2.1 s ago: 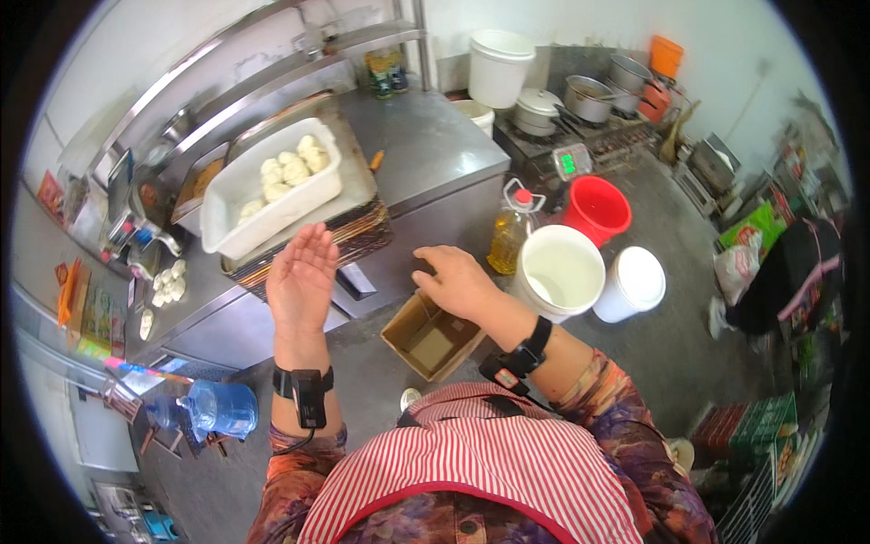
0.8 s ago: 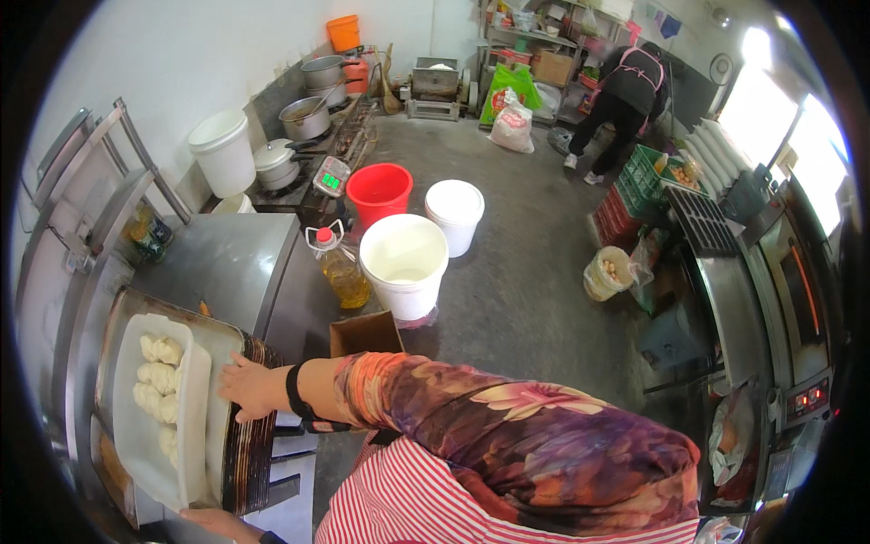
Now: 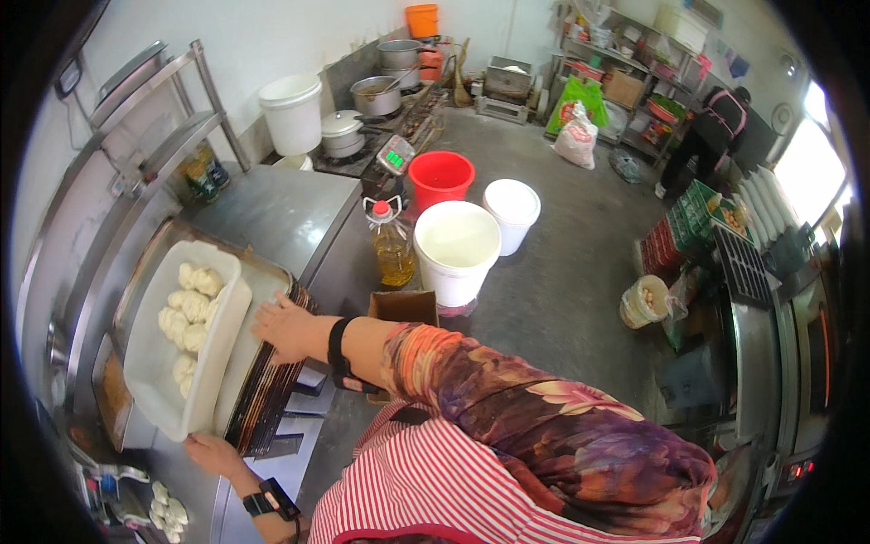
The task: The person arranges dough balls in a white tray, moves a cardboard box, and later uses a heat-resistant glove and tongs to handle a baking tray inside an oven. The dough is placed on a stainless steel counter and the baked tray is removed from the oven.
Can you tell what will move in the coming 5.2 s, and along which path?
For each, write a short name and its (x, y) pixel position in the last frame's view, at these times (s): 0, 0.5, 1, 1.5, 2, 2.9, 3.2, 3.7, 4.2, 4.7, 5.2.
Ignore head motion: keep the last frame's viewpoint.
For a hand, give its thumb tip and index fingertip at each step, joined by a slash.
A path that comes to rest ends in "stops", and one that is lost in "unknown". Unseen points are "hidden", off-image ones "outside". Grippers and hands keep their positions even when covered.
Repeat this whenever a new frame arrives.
open cardboard box: (404, 313) (404, 313) (404, 313) (404, 313) (404, 313) (387, 353) (395, 350) (397, 350) (398, 350) (392, 461) outside
left hand: (193, 433)/(188, 432) (197, 436)/(187, 431) (198, 438)/(190, 434) (200, 437)/(191, 430) (199, 435)/(186, 425) (192, 436)/(179, 432) (255, 487)/(254, 480) outside outside outside outside
right hand: (278, 365)/(254, 331) (281, 364)/(253, 330) (284, 362)/(252, 329) (286, 357)/(254, 327) (288, 354)/(255, 325) (407, 332)/(401, 319) (433, 349)/(428, 342) (435, 354)/(420, 351) (417, 367)/(419, 363) (394, 478)/(387, 472) outside

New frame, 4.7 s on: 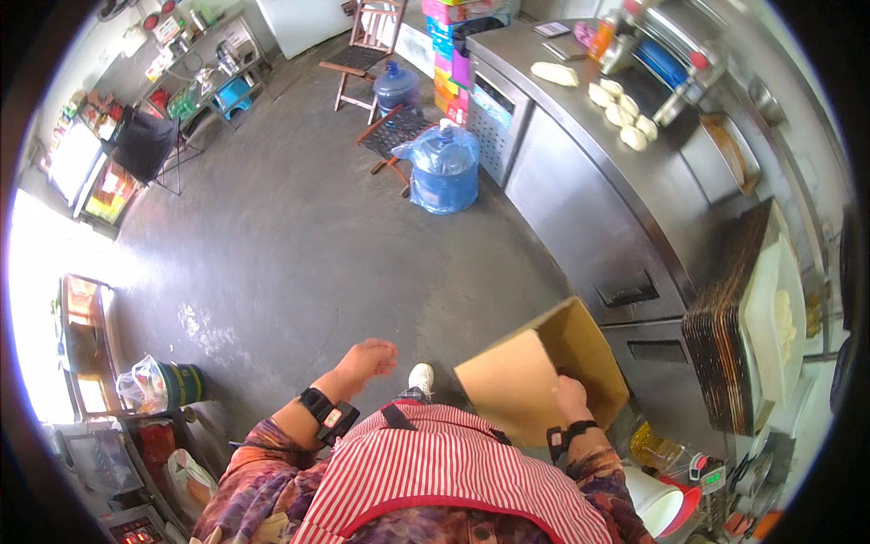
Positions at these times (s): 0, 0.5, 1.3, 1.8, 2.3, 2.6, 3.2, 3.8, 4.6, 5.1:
open cardboard box: (541, 374) (406, 224) (313, 108) (378, 74) (384, 84) (385, 78) hidden hidden hidden (514, 73)
left hand: (389, 350)/(395, 349) (362, 272)/(359, 282) (262, 159)/(270, 161) (337, 118)/(333, 118) (335, 106)/(333, 106) (374, 83)/(374, 88) (512, 138)/(515, 145) (615, 151)/(616, 158) (730, 228)/(731, 240) (756, 271)/(760, 260)
right hand: (552, 390)/(558, 386) (446, 281)/(444, 279) (519, 168)/(514, 165) (532, 173)/(530, 169) (553, 229)/(555, 226) (557, 285)/(561, 279) (557, 371)/(565, 366) (637, 358)/(642, 355) (748, 336)/(759, 334) (786, 369)/(795, 365)

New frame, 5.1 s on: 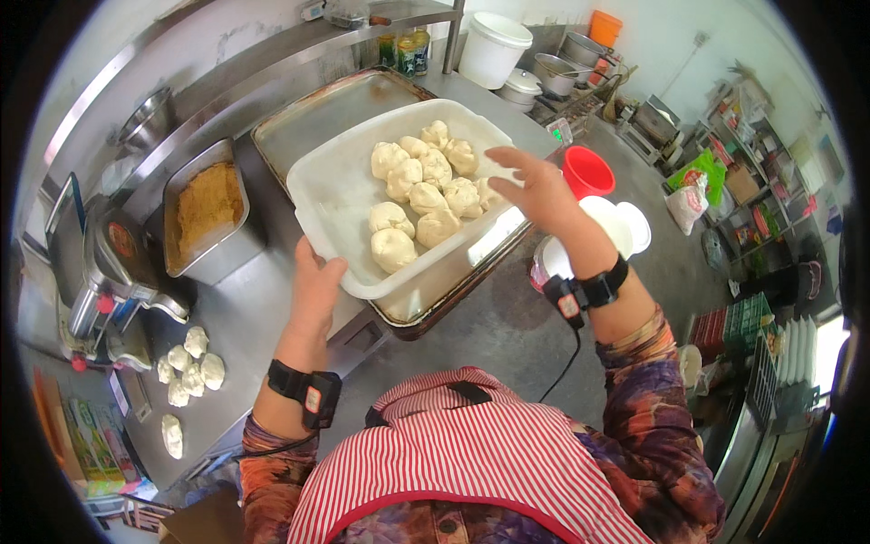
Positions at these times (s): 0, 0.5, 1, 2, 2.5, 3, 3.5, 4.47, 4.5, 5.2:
small dough ball: (464, 197) (465, 200) (471, 205) (486, 196) (494, 192) stops
round dough ball: (438, 228) (438, 228) (438, 228) (431, 231) (469, 216) (466, 210) stops
small round dough ball: (427, 199) (427, 199) (427, 199) (418, 202) (447, 195) hidden hidden (448, 191) stops
oval dough ball: (390, 219) (390, 219) (390, 219) (390, 219) (390, 219) (383, 221) (416, 204) stops
large round dough ball: (393, 249) (393, 249) (393, 249) (393, 249) (393, 249) (393, 248) (427, 231) (423, 224) stops
left hand: (342, 260)/(327, 227) (339, 258)/(322, 223) (338, 264)/(337, 241) (341, 265)/(343, 263) (343, 265)/(343, 263) (339, 266)/(344, 264) (341, 263)/(342, 262) (317, 207)/(309, 190) stops
right hand: (488, 186)/(484, 157) (487, 204)/(456, 185) (486, 213)/(467, 199) (439, 231)/(418, 191) (478, 208)/(454, 189) (417, 246)/(391, 235) (439, 218)/(419, 207) (461, 174)/(467, 146) stops

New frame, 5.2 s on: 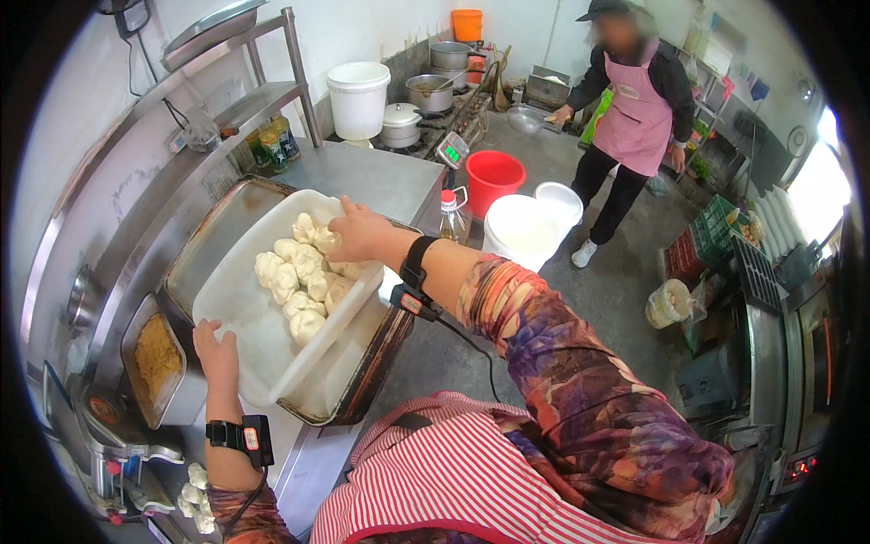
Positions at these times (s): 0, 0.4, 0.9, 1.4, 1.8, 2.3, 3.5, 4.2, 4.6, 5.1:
left hand: (227, 338)/(217, 324) (226, 337)/(216, 323) (230, 336)/(218, 322) (229, 349)/(219, 335) (239, 358)/(220, 344) (233, 358)/(217, 347) stops

